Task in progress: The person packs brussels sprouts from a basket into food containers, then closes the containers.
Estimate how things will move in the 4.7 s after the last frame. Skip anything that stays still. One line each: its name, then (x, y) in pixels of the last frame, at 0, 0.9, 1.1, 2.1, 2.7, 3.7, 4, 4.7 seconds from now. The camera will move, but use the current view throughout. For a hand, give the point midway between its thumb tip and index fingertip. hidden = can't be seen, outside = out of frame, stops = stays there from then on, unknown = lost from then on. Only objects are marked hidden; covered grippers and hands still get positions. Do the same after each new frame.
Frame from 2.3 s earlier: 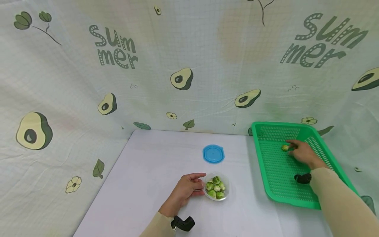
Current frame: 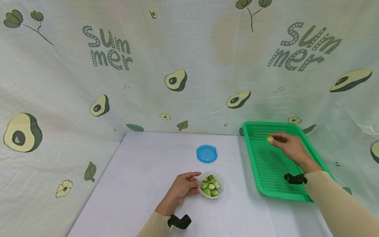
round green brussels sprout: (269, 139) (260, 140) (258, 142) (242, 153) (227, 168) (218, 180) (216, 180) (215, 183)
right hand: (273, 139) (265, 141) (262, 143) (245, 155) (229, 171) (219, 183) stops

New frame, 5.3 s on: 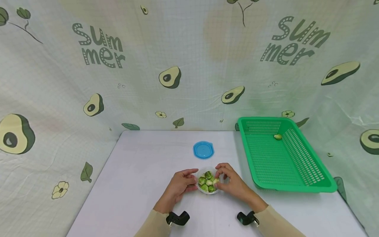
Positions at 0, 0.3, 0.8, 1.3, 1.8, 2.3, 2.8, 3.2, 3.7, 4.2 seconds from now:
right hand: (216, 184) (214, 182) (214, 180) (218, 174) (225, 165) (254, 144) (276, 122) (277, 123) (276, 130) (274, 135)

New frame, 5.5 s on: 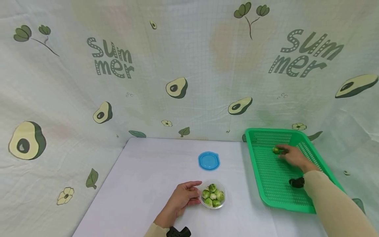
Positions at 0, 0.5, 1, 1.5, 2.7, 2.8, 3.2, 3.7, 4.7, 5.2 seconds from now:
small pale brussels sprout: (276, 150) (269, 157) (268, 157) (265, 156) (264, 148) (264, 148) (262, 148) (253, 151) (229, 172) (216, 189)
right hand: (282, 152) (273, 153) (269, 159) (267, 158) (267, 149) (267, 149) (265, 150) (256, 153) (231, 175) (217, 193)

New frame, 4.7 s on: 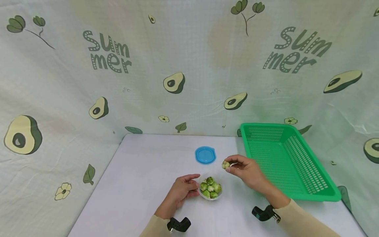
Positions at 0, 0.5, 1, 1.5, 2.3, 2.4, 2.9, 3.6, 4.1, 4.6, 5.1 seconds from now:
small pale brussels sprout: (226, 165) (214, 182) (210, 188) (210, 193) stops
left hand: (200, 183) (200, 183) (201, 183) (200, 183) (201, 183) (201, 183) (200, 183) (200, 183) (200, 183) (192, 171) (186, 151)
right hand: (228, 168) (215, 185) (210, 192) (210, 194) (216, 180) (216, 180) (217, 178) (220, 171) (222, 160) (223, 146) (224, 148)

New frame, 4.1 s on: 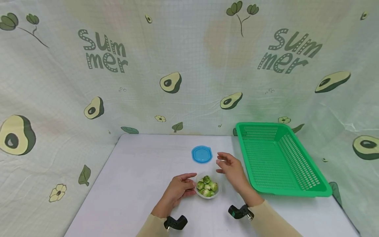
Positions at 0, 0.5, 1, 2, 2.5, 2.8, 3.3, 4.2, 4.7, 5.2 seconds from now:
blue plastic lid: (202, 154) (202, 154) (202, 154) (202, 154) (202, 157) (202, 158) (203, 157) (206, 161) (207, 175) (208, 182)
left hand: (197, 182) (189, 170) (183, 151) (188, 148) (189, 151) (192, 155) (194, 154) (196, 157) (197, 171) (198, 178)
right hand: (219, 159) (219, 145) (220, 147) (216, 153) (216, 155) (214, 157) (214, 156) (219, 160) (220, 174) (220, 180)

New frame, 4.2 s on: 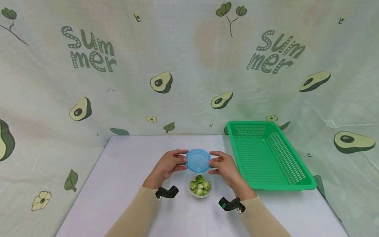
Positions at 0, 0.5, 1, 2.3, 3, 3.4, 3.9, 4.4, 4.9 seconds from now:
blue plastic lid: (198, 161) (200, 174) (201, 181) (201, 183) stops
left hand: (189, 157) (190, 171) (191, 178) (191, 181) stops
right hand: (211, 159) (212, 173) (213, 179) (213, 180) (212, 180) (212, 181) stops

